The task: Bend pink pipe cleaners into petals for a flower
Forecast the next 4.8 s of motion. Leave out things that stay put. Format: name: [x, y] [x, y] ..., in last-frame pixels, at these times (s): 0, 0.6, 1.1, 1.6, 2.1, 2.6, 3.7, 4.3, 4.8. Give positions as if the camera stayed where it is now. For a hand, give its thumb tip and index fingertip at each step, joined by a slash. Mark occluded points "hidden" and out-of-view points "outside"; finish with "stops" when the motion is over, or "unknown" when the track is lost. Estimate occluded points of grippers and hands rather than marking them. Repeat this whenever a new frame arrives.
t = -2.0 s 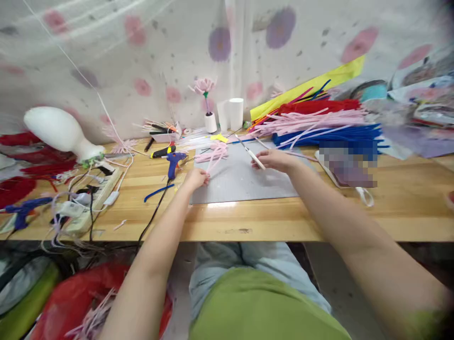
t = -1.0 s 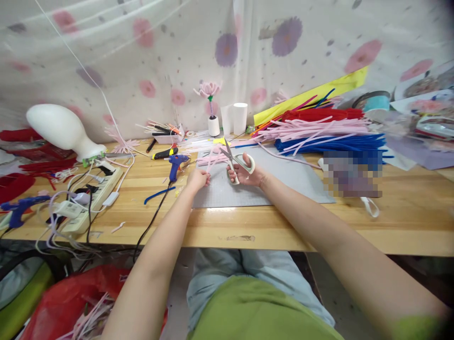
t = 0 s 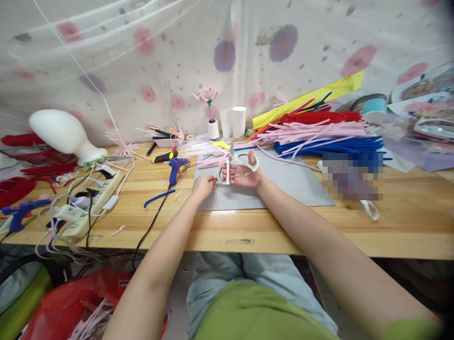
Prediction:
white-handled scissors: [233, 162] [237, 160] [238, 160] [253, 154] [271, 172] stops
long pink pipe cleaner: [286, 161] [286, 161] [286, 161] [286, 161] [268, 153] [261, 149] [255, 163] [233, 160] [231, 161]
left hand: [216, 180]/[217, 185] [216, 180]/[216, 186] [212, 178]/[212, 182] [203, 175]/[202, 178] [207, 169]/[211, 161] [214, 169]/[214, 157] [218, 171]/[222, 174] [233, 178]/[237, 179] [236, 182]/[240, 181]
right hand: [241, 152]/[223, 166] [244, 152]/[230, 162] [246, 151]/[233, 162] [246, 160]/[251, 161] [271, 161]/[270, 160] [266, 153]/[262, 149] [233, 146]/[236, 140] [235, 137]/[240, 128] [235, 133]/[239, 128]

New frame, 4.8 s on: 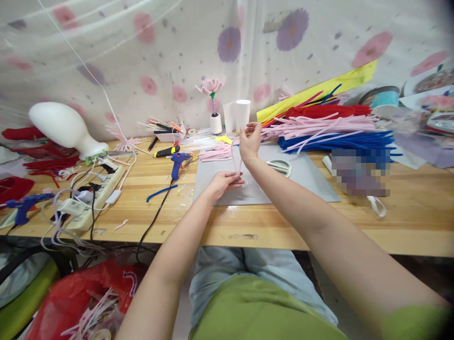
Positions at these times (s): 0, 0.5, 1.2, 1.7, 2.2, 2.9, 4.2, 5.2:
white-handled scissors: [277, 167] [277, 167] [277, 167] [267, 166] [266, 163] [240, 159] [265, 141] [263, 157]
long pink pipe cleaner: [237, 155] [230, 163] [233, 166] [214, 162] [211, 161] [219, 163] [217, 164] [226, 152]
left hand: [240, 177]/[243, 176] [227, 181]/[227, 183] [229, 184]/[228, 185] [205, 176]/[207, 178] [203, 173]/[205, 175] [212, 175]/[214, 177] [204, 172]/[205, 174] [218, 162]/[223, 158]
right hand: [239, 126]/[243, 122] [233, 150]/[236, 153] [241, 147]/[244, 147] [269, 165]/[270, 156] [263, 165]/[267, 166] [244, 145]/[229, 165] [260, 137]/[256, 150] [265, 162]/[268, 157]

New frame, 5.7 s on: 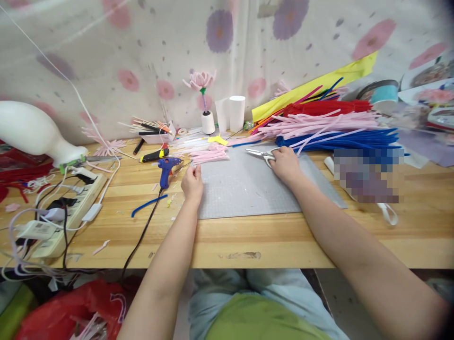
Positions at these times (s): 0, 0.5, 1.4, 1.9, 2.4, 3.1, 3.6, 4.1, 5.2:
short pink pipe cleaner petal: hidden hidden [222, 157] [231, 155] [231, 166] [231, 165] [235, 173] [233, 173] [238, 173]
left hand: [197, 166]/[199, 173] [204, 170]/[203, 164] [210, 165]/[210, 155] [218, 167]/[220, 166] [232, 168]/[230, 169] [236, 176]/[236, 174] [241, 183]/[240, 179] [239, 183]/[233, 171] [245, 182]/[233, 173]
right hand: [269, 159]/[271, 157] [270, 159]/[269, 154] [234, 155]/[231, 157] [242, 154]/[242, 154] [230, 170]/[234, 168] [232, 171]/[236, 172] [234, 165]/[238, 168] [234, 164]/[228, 170] [236, 162]/[235, 165]

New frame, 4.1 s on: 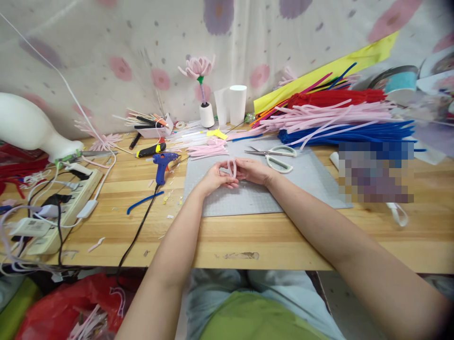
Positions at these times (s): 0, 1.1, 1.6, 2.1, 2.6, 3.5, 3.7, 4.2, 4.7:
short pink pipe cleaner petal: [232, 169] [239, 169] [242, 164] stops
short pink pipe cleaner petal: hidden hidden hidden hidden [216, 154] [232, 156] [235, 157] stops
left hand: [238, 180]/[232, 168] [244, 179]/[232, 169] [243, 175]/[232, 167] [210, 164]/[207, 161] [207, 159]/[208, 159] [228, 164]/[231, 167] [232, 163]/[236, 169] [240, 171]/[241, 171] [244, 174]/[242, 172]
right hand: [232, 160]/[227, 167] [235, 158]/[234, 161] [240, 151]/[239, 154] [246, 149]/[247, 145] [254, 143]/[255, 140] [240, 152]/[239, 156] [239, 155]/[241, 159] [234, 160]/[241, 162] [233, 160]/[239, 163]

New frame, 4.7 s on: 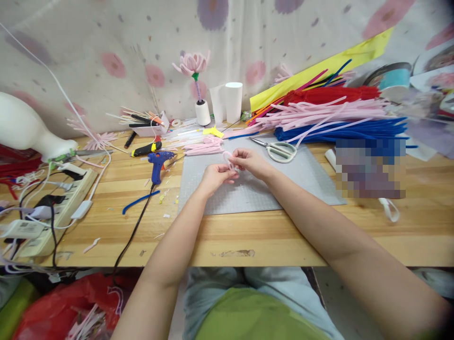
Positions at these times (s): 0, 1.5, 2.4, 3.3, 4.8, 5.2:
short pink pipe cleaner petal: [229, 159] [238, 165] [239, 167] [237, 161] [233, 161] [233, 161]
left hand: [240, 172]/[238, 171] [244, 174]/[241, 173] [243, 175]/[239, 169] [237, 166]/[222, 164] [201, 154]/[202, 152] [201, 144]/[203, 144]
right hand: [228, 159]/[234, 162] [235, 149]/[234, 155] [235, 153]/[236, 153] [240, 147]/[240, 147] [247, 149]/[245, 152] [249, 148]/[245, 149]

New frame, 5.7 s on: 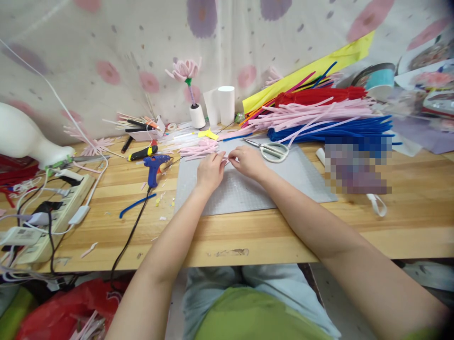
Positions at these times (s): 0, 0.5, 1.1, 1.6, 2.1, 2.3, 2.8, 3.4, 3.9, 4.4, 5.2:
short pink pipe cleaner petal: [226, 159] [221, 158] [222, 159] [225, 163] [229, 163] [231, 165] [233, 166] [234, 167] [234, 165] [226, 161] [230, 163]
left hand: [222, 161]/[224, 155] [223, 163]/[225, 167] [227, 167]/[228, 168] [231, 173]/[230, 175] [231, 171]/[233, 170] [234, 172]/[235, 172] [239, 176]/[235, 177] [239, 177]/[236, 177] [238, 174]/[234, 173] [223, 165]/[224, 164] [201, 160]/[200, 159]
right hand: [230, 158]/[228, 160] [224, 161]/[226, 161] [223, 161]/[227, 161] [227, 158]/[226, 160] [229, 154]/[224, 157] [229, 153]/[227, 159] [229, 152]/[230, 160] [229, 154]/[233, 157] [230, 150]/[236, 154] [241, 143]/[241, 148] [245, 148]/[245, 153]

